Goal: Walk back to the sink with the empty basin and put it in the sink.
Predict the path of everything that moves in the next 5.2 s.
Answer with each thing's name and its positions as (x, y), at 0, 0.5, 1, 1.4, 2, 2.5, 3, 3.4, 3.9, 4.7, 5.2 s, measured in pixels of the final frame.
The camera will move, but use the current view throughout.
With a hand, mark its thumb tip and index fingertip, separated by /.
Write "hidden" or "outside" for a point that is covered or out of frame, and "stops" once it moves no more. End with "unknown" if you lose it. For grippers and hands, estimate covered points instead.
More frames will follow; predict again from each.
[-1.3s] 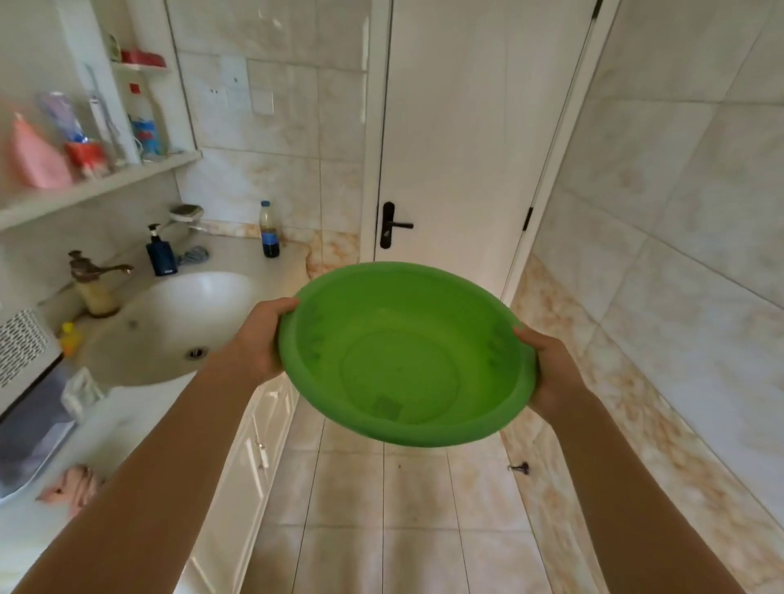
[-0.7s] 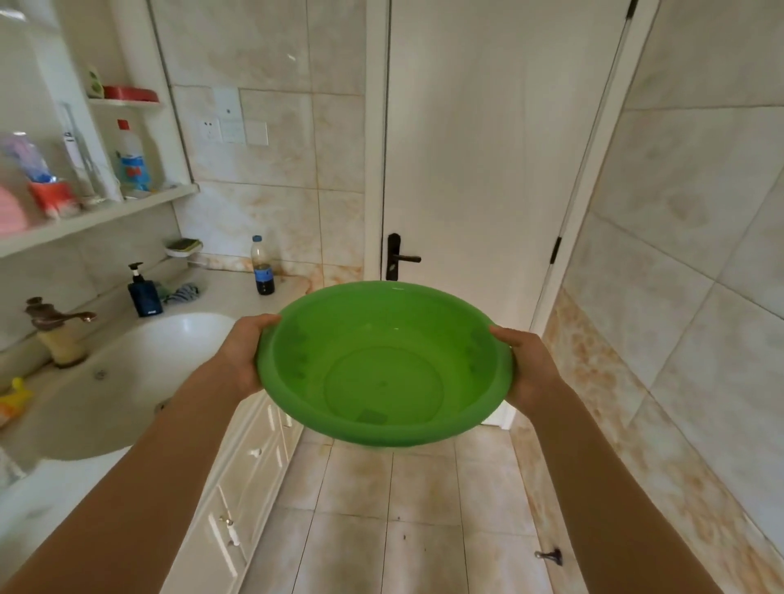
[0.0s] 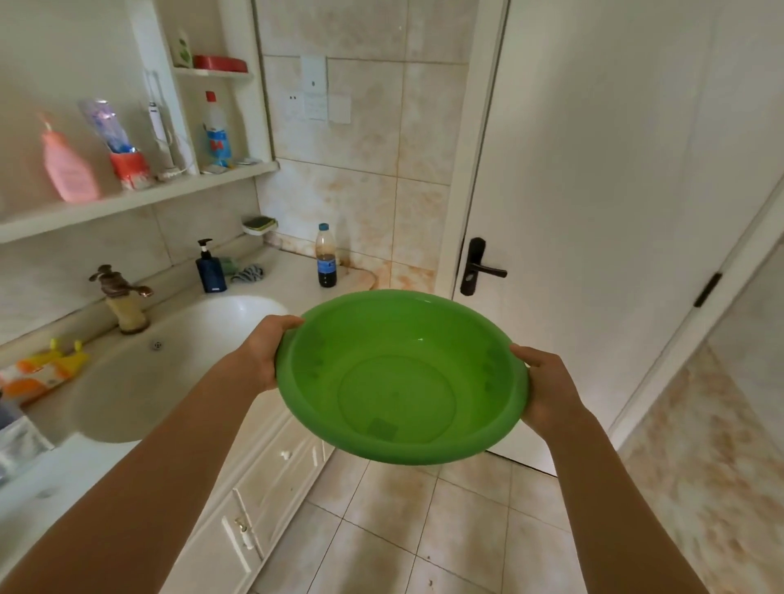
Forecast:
green plastic basin: (402, 376) (350, 305) (322, 296) (282, 300) (212, 316) (212, 356) (210, 361) (209, 361) (209, 362) (208, 362) (199, 345)
left hand: (305, 322)/(319, 331) (278, 268)/(291, 279) (252, 273)/(263, 283) (202, 292)/(215, 298) (123, 325)/(137, 326) (127, 380)/(133, 393) (127, 397)/(140, 412) (128, 399)/(141, 415) (128, 400)/(140, 415) (127, 399)/(139, 415) (112, 375)/(125, 386)
right hand: (509, 350)/(489, 345) (420, 281)/(421, 283) (375, 270)/(376, 273) (325, 266)/(321, 267) (256, 278)/(254, 282) (247, 309)/(249, 311) (251, 323)/(248, 314) (251, 323)/(249, 315) (252, 325)/(249, 315) (251, 325)/(249, 316) (243, 310)/(243, 305)

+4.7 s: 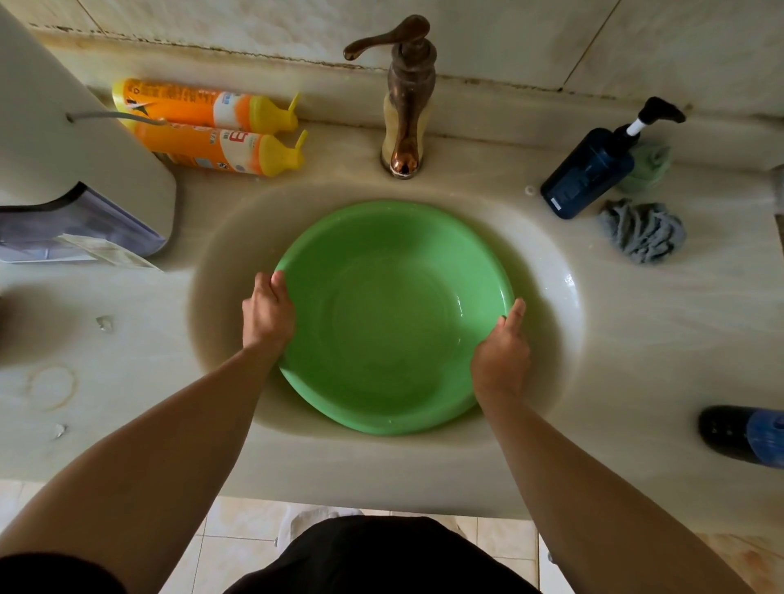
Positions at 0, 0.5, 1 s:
left hand: (275, 271)/(276, 295) (256, 249)/(251, 283) (265, 278)/(269, 308)
right hand: (504, 326)/(526, 304) (518, 309)/(538, 291) (503, 315)/(518, 304)

